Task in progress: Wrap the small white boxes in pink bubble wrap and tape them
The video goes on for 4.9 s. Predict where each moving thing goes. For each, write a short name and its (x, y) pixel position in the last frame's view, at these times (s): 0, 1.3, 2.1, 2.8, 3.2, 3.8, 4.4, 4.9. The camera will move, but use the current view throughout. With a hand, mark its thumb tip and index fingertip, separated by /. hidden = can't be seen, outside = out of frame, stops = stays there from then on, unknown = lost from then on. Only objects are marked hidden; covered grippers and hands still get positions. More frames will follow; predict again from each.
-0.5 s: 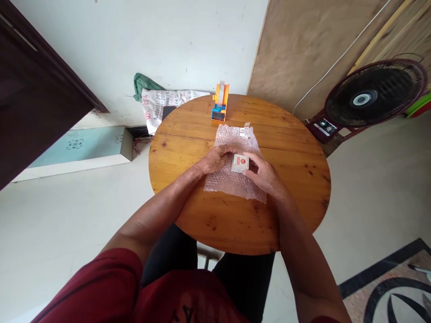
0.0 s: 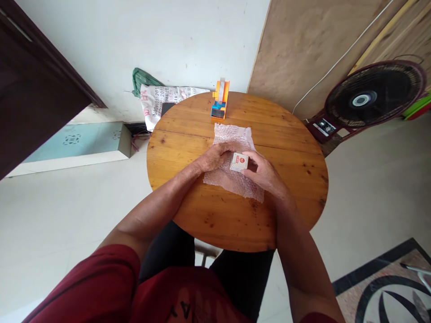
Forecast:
pink bubble wrap sheet: (233, 163) (244, 167) (243, 154) (240, 151) (241, 154) stops
left hand: (229, 155)/(238, 156) (231, 175)/(235, 162) (234, 168)/(235, 169) (240, 160)/(237, 160) (244, 164)/(235, 165) (247, 166)/(235, 165) (244, 166)/(235, 165) (241, 164)/(236, 164)

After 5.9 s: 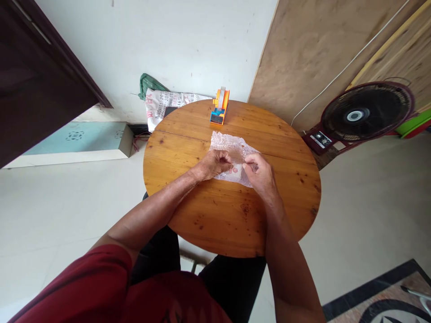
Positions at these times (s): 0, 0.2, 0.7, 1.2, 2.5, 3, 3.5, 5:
pink bubble wrap sheet: (234, 159) (234, 156) (234, 156) (230, 158) (233, 158) (236, 156) (241, 156) (244, 160)
left hand: (235, 168)/(229, 168) (234, 168)/(229, 168) (235, 166)/(230, 166) (216, 164)/(215, 164) (227, 169)/(222, 168) (230, 167)/(227, 165) (237, 170)/(234, 169) (234, 175)/(237, 173)
right hand: (246, 165)/(244, 164) (241, 167)/(236, 169) (234, 168)/(232, 170) (234, 167)/(231, 170) (233, 167)/(230, 170) (233, 168)/(230, 170) (231, 168)/(232, 170) (254, 163)/(254, 164)

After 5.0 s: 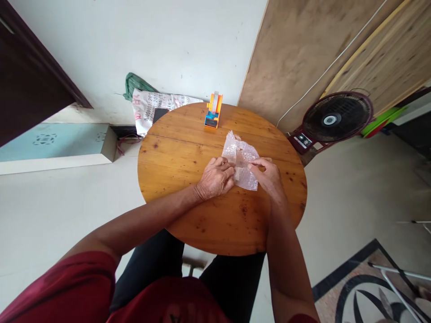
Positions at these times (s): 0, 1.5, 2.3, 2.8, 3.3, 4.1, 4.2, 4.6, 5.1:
pink bubble wrap sheet: (240, 162) (235, 158) stops
left hand: (232, 177)/(234, 175) (232, 177)/(240, 175) (234, 174)/(234, 165) (233, 174)/(235, 163) (233, 172)/(236, 169) (231, 174)/(235, 172) (232, 174)/(239, 170) stops
right hand: (250, 166)/(249, 166) (237, 166)/(237, 157) (239, 176)/(239, 152) (241, 173)/(236, 153) (240, 170)/(234, 150) (232, 158)/(230, 159) (233, 157)/(231, 158) (246, 155)/(248, 154) (235, 155)/(238, 154)

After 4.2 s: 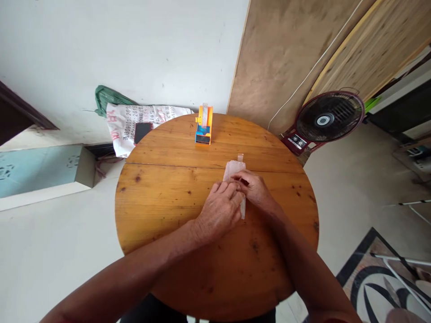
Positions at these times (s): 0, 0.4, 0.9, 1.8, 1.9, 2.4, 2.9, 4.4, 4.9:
pink bubble wrap sheet: (235, 180) (235, 183) (235, 181) (236, 180) (236, 180) (236, 181) (239, 182) (235, 212) (234, 211)
right hand: (233, 181)/(230, 181) (247, 176)/(249, 174) (235, 179)/(238, 174) (242, 169)/(243, 177) (240, 169)/(242, 176) (239, 169)/(238, 169) (243, 173)/(237, 167) (242, 214)/(235, 211) (241, 217)/(235, 214)

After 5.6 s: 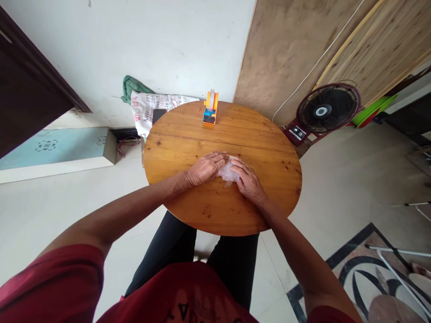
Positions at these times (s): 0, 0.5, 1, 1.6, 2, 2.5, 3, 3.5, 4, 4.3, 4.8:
small white box with red logo: hidden hidden (231, 161) (231, 160) (231, 160) (232, 161) (235, 166) (236, 169) (236, 169) (235, 167) (233, 163)
pink bubble wrap sheet: (229, 170) (230, 170) (231, 156) (231, 154) (231, 155) (232, 157) (234, 161) (236, 165) (235, 165) (235, 163) (232, 161)
left hand: (224, 170)/(230, 165) (227, 173)/(228, 163) (234, 149)/(230, 156) (237, 154)/(238, 154) (238, 154)/(238, 151) (238, 158)/(238, 151) (239, 163)/(242, 156) (242, 169)/(245, 161) (241, 167)/(245, 158) (242, 166)/(243, 158) (239, 157)/(240, 155)
right hand: (237, 177)/(227, 169) (238, 176)/(228, 167) (236, 156)/(237, 147) (237, 153)/(236, 151) (238, 152)/(237, 150) (240, 154)/(237, 151) (241, 158)/(242, 147) (248, 153)/(245, 155) (250, 154)/(247, 155) (247, 155)/(244, 156) (242, 158)/(237, 159)

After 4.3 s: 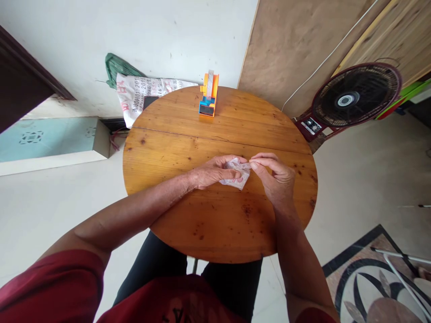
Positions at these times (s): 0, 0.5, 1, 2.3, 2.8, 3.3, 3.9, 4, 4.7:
small white box with red logo: (236, 178) (233, 173) (230, 170) (234, 165) (234, 164) (235, 165) (233, 165) stops
pink bubble wrap sheet: (236, 173) (233, 170) (229, 169) stops
left hand: (245, 178)/(247, 165) (242, 167)/(243, 161) (240, 161)/(243, 160) (237, 156)/(241, 154) (230, 155)/(229, 147) (237, 160)/(231, 153) (234, 160)/(227, 158) (234, 161)/(227, 158) (233, 162)/(234, 155)
right hand: (253, 163)/(248, 165) (245, 167)/(238, 168) (241, 172)/(233, 170) (235, 175)/(243, 157) (234, 174)/(239, 154) (235, 173)/(242, 150) stops

